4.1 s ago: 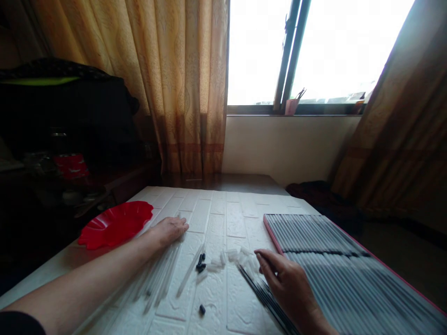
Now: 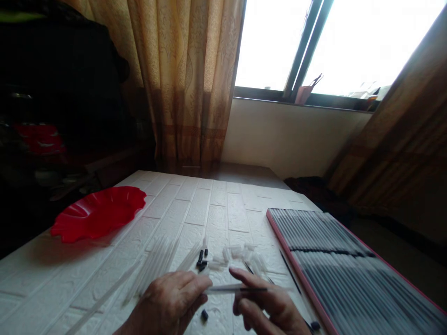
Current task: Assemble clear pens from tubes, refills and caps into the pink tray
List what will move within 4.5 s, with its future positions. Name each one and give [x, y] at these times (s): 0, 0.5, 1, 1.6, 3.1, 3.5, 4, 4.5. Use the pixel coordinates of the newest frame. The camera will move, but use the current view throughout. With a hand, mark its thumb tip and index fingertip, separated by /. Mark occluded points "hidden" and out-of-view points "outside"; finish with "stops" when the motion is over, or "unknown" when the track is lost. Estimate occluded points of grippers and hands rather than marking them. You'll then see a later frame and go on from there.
clear pen tube: [213, 289] [212, 280] [214, 285] [216, 288] [216, 291] [218, 298] [215, 289] [216, 294]
black pen end cap: [205, 315] [223, 296] [239, 279] [239, 281] [239, 287] [240, 295] [237, 285] [239, 291]
left hand: [206, 293]/[212, 286] [203, 291]/[213, 289] [202, 294]/[212, 288] [202, 299]/[211, 292] [205, 299]/[213, 294] [202, 305]/[213, 299] [204, 299]/[211, 293] [203, 301]/[212, 297]
right hand: [235, 305]/[226, 266] [211, 315]/[205, 313] [239, 282]/[235, 273] [239, 285]/[236, 282] [240, 286]/[239, 296] [238, 284]/[242, 312] [241, 285]/[238, 291] [239, 282]/[240, 303]

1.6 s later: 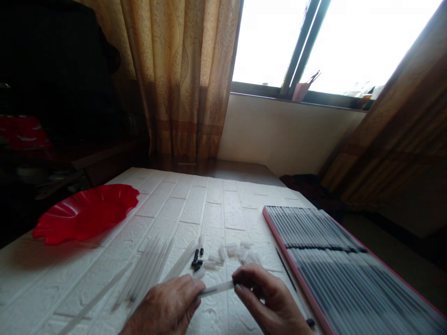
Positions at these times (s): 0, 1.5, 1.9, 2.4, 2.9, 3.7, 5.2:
clear pen tube: [212, 289] [212, 292] [213, 299] [211, 290] [212, 295] [209, 286] [199, 294]
black pen end cap: [235, 282] [235, 287] [236, 296] [233, 286] [235, 292] [242, 279] hidden
left hand: [197, 302]/[206, 294] [200, 302]/[208, 296] [197, 308]/[208, 301] [198, 302]/[206, 295] [198, 303]/[207, 298] [200, 296]/[206, 283] [207, 301]/[211, 306]
right hand: [235, 285]/[232, 282] [236, 287]/[235, 297] [235, 285]/[238, 312] [238, 285]/[234, 291] [236, 283]/[237, 304] [243, 274]/[240, 285] [260, 270]/[256, 274]

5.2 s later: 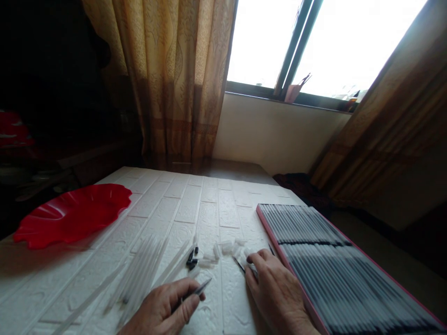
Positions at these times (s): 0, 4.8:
clear pen tube: [194, 292] [297, 243]
right hand: [253, 267]/[249, 271] [299, 246]/[288, 237]

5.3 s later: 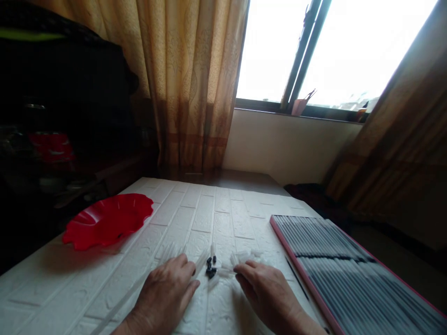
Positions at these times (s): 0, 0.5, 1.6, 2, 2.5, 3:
clear pen tube: [200, 262] [203, 272] [220, 288] [219, 286] [224, 292] [206, 263]
black ink refill: hidden hidden [275, 278] [268, 269] [241, 291] hidden
left hand: [189, 280]/[193, 281] [189, 282]/[191, 290] [221, 291]/[220, 287] [219, 296]/[224, 287] [227, 305]/[234, 307] [206, 268]/[209, 267]
right hand: [241, 274]/[236, 281] [271, 256]/[264, 255] [266, 259]/[258, 251] [262, 269]/[249, 273] [239, 294]/[223, 287] [238, 277]/[227, 275]

